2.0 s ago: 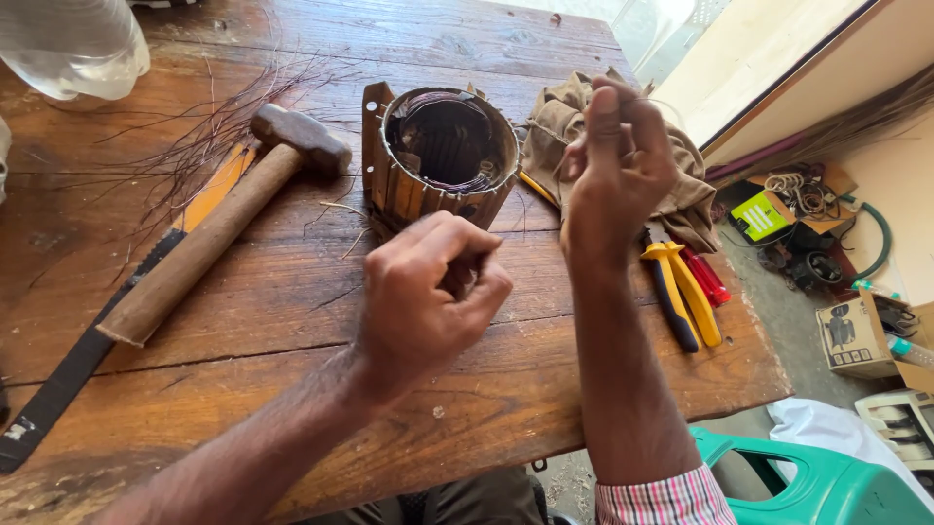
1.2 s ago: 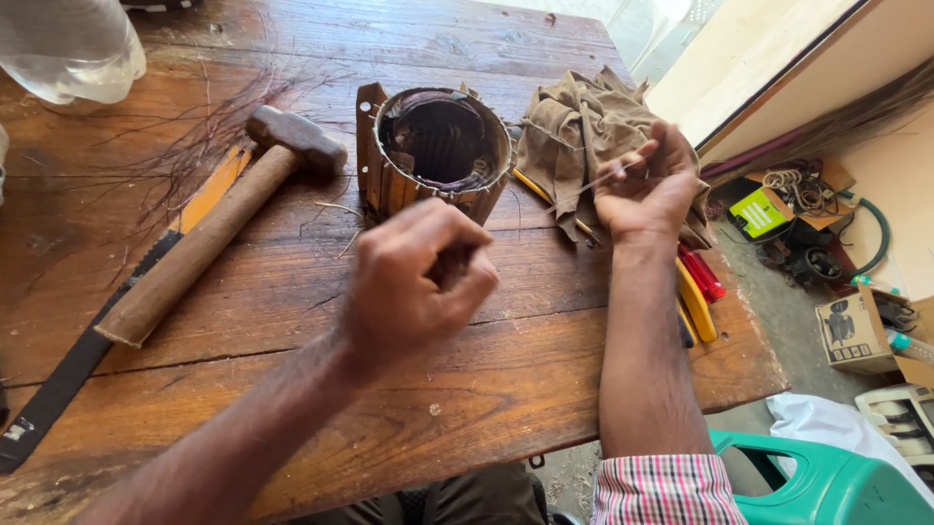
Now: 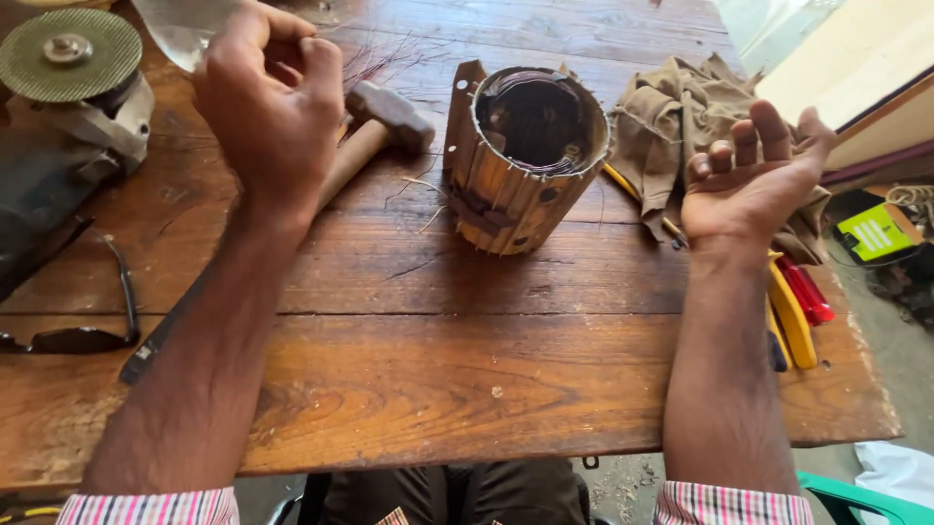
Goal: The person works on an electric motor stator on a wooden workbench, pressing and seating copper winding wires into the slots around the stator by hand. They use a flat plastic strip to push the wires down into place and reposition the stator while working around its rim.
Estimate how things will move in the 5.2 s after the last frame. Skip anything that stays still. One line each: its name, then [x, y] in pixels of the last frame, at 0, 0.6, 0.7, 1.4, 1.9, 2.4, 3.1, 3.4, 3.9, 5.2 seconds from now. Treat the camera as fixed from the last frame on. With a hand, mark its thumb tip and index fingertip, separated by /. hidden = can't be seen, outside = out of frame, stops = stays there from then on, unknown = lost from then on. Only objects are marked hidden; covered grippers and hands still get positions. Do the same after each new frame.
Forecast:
cylindrical motor stator: [522, 157] [522, 157] [522, 157] [546, 153] [548, 153] [547, 152] [550, 154] [553, 154] [557, 153] [563, 151]
left hand: [306, 35]/[313, 38] [309, 44]/outside [371, 52]/[363, 12] [523, 178]/[523, 171] [524, 174]/[527, 170] [524, 175]/[526, 172] [528, 176]/[532, 173] [531, 176]/[535, 173] [533, 177]/[540, 172] [547, 193]/[565, 171]
right hand: [816, 116]/[761, 116] [825, 115]/[766, 119] [823, 115]/[765, 117] [557, 169]/[572, 170] [549, 165]/[568, 172] [551, 166]/[570, 170] [558, 166]/[576, 175] [559, 168]/[579, 175] [563, 167]/[579, 168] [588, 160]/[590, 156]

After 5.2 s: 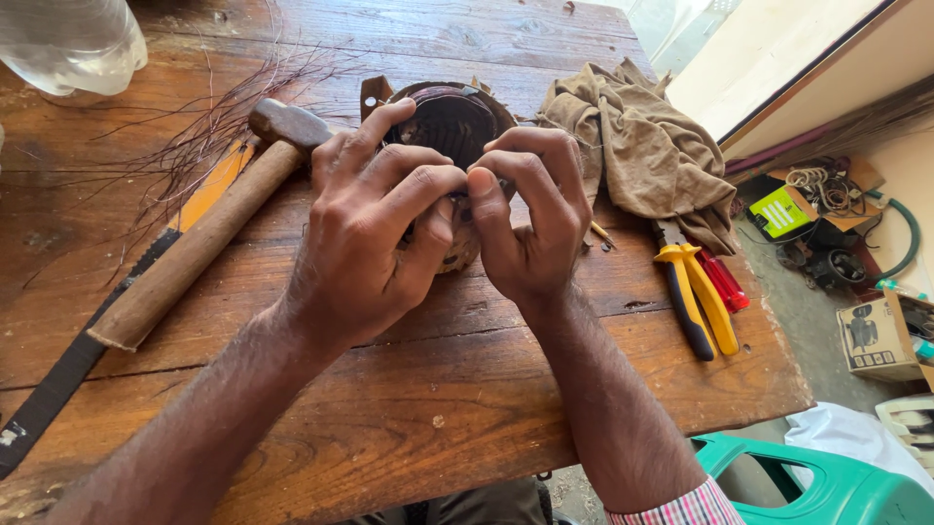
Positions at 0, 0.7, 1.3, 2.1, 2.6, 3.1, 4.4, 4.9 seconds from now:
left hand: [442, 205]/[458, 181] [448, 207]/[458, 181] [447, 206]/[459, 176] [441, 187]/[445, 178] [441, 189]/[444, 179] [440, 186]/[448, 151] [439, 187]/[449, 141] [439, 188]/[440, 122]
right hand: [480, 169]/[483, 165] [480, 166]/[488, 156] [487, 164]/[498, 170] [509, 192]/[496, 180] [492, 188]/[488, 174] [475, 178]/[486, 127] [473, 172]/[466, 150] [470, 172]/[465, 134]

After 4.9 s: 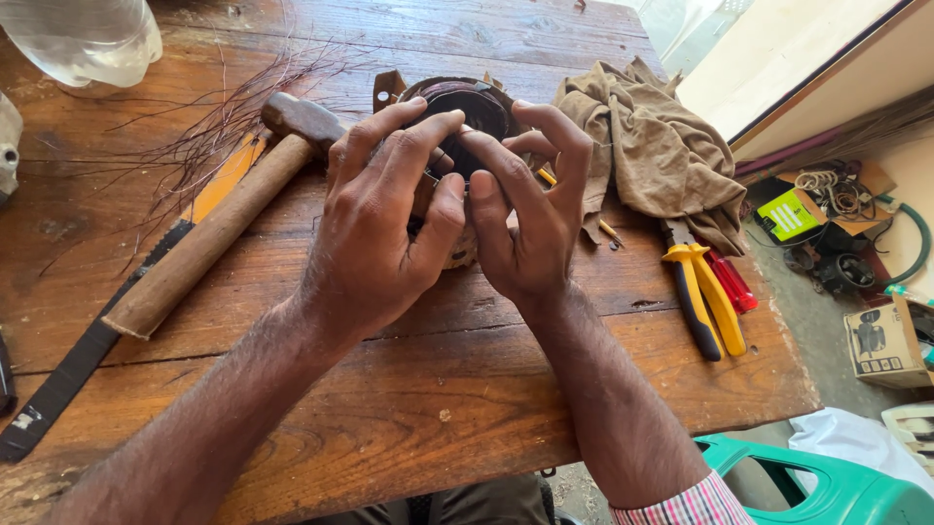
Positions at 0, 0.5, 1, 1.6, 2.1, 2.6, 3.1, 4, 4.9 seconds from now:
cylindrical motor stator: [457, 163] [460, 163] [455, 162] [454, 163] [474, 164] [482, 181] [459, 169] [441, 166] [441, 166]
thin copper wire strand: hidden [473, 149] [461, 155] [473, 152] [471, 178] [459, 150] [453, 137] [497, 147] [562, 188]
left hand: [448, 185]/[451, 118] [450, 187]/[439, 171] [464, 188]/[449, 174] [451, 179]/[443, 172] [460, 189]/[453, 187] [451, 163]/[435, 152] [431, 135]/[420, 131] [462, 176]/[471, 180] [516, 266]/[528, 241]
right hand: [480, 169]/[476, 131] [486, 165]/[501, 155] [486, 169]/[477, 155] [499, 153]/[494, 161] [478, 167]/[489, 170] [478, 152]/[494, 154] [476, 153]/[488, 158] [515, 136]/[527, 145] [509, 147]/[534, 133]

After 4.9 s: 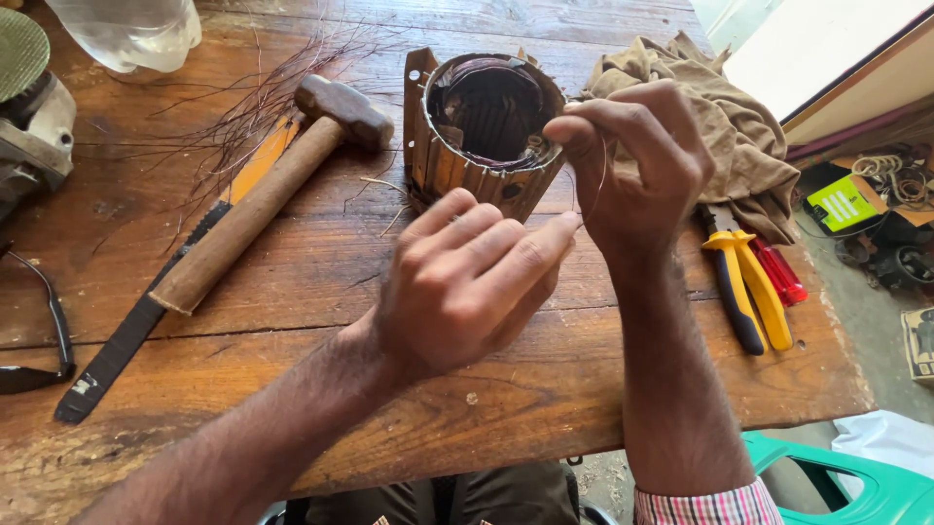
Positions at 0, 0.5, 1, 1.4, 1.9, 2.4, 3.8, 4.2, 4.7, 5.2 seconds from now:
thin copper wire strand: [603, 168] [583, 177] [663, 191] [702, 153] [702, 251] [679, 219] [597, 168] [686, 95] [622, 163] [652, 220]
left hand: [552, 249]/[566, 223] [562, 275]/[576, 240] [584, 296]/[605, 255] [577, 316]/[603, 277] [572, 313]/[609, 277] [574, 315]/[601, 277] [562, 234]/[545, 160] [541, 208]/[536, 159] [550, 245]/[558, 201] [557, 316]/[578, 295]
right hand: [547, 125]/[574, 111] [554, 107]/[574, 111] [697, 107]/[696, 97] [593, 101]/[598, 106] [811, 94]/[793, 82] [714, 77]/[693, 85] [740, 66]/[687, 72] [639, 94]/[616, 110] [749, 55]/[728, 81] [796, 68]/[759, 88]

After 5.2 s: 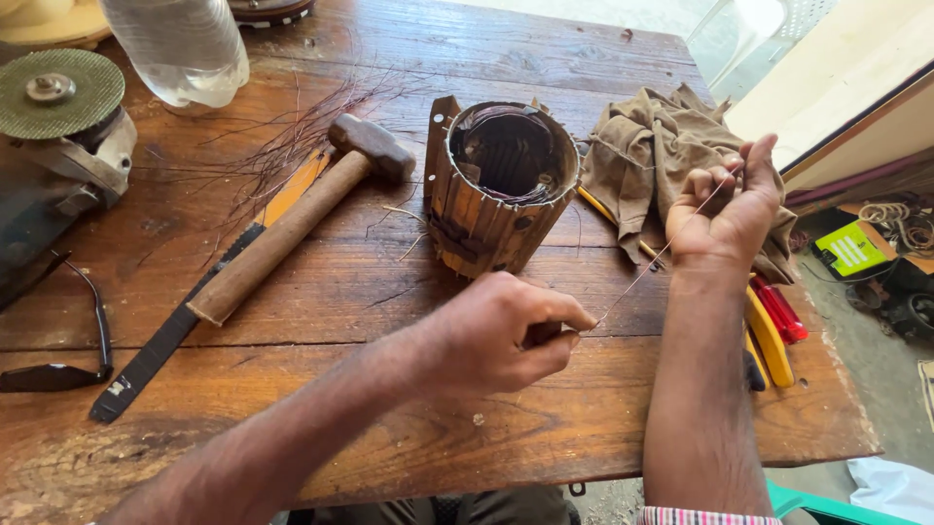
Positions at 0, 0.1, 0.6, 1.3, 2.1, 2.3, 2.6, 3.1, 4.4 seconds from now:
thin copper wire strand: [657, 257] [655, 261] [637, 241] hidden hidden hidden hidden hidden hidden
left hand: [565, 345]/[585, 325] [554, 345]/[573, 330] [515, 287]/[531, 287] [269, 81]/[265, 95] [494, 196]/[492, 181] [496, 203]/[496, 193] [497, 207]/[500, 194] [495, 203]/[495, 184] [514, 208]/[515, 187]
right hand: [791, 122]/[757, 139] [796, 128]/[763, 142] [789, 147]/[771, 164] [776, 154]/[754, 167] [669, 128]/[677, 130] [598, 181]/[575, 180] [553, 182]/[548, 183] [526, 188]/[525, 153] [567, 155]/[639, 119]

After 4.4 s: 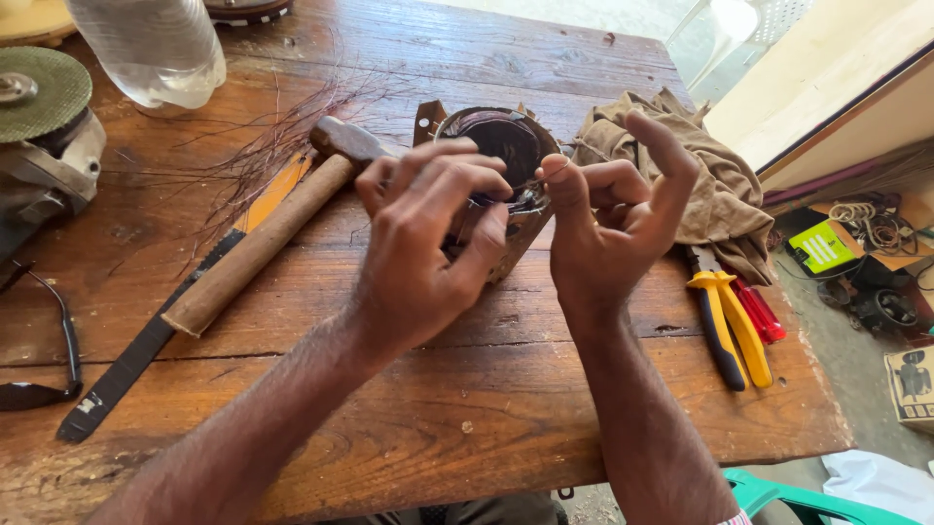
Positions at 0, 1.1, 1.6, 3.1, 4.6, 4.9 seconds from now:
thin copper wire strand: [537, 198] [532, 152] [695, 229] [566, 165] [607, 196] [597, 182]
left hand: [499, 214]/[499, 192] [477, 190]/[487, 176] [572, 351]/[582, 323] [528, 222]/[530, 201] [537, 262]/[535, 253] [525, 249]/[526, 231]
right hand: [551, 160]/[622, 124] [503, 198]/[569, 141] [644, 153]/[632, 143] [585, 154]/[600, 164] [694, 136]/[693, 142] [701, 130]/[674, 158]

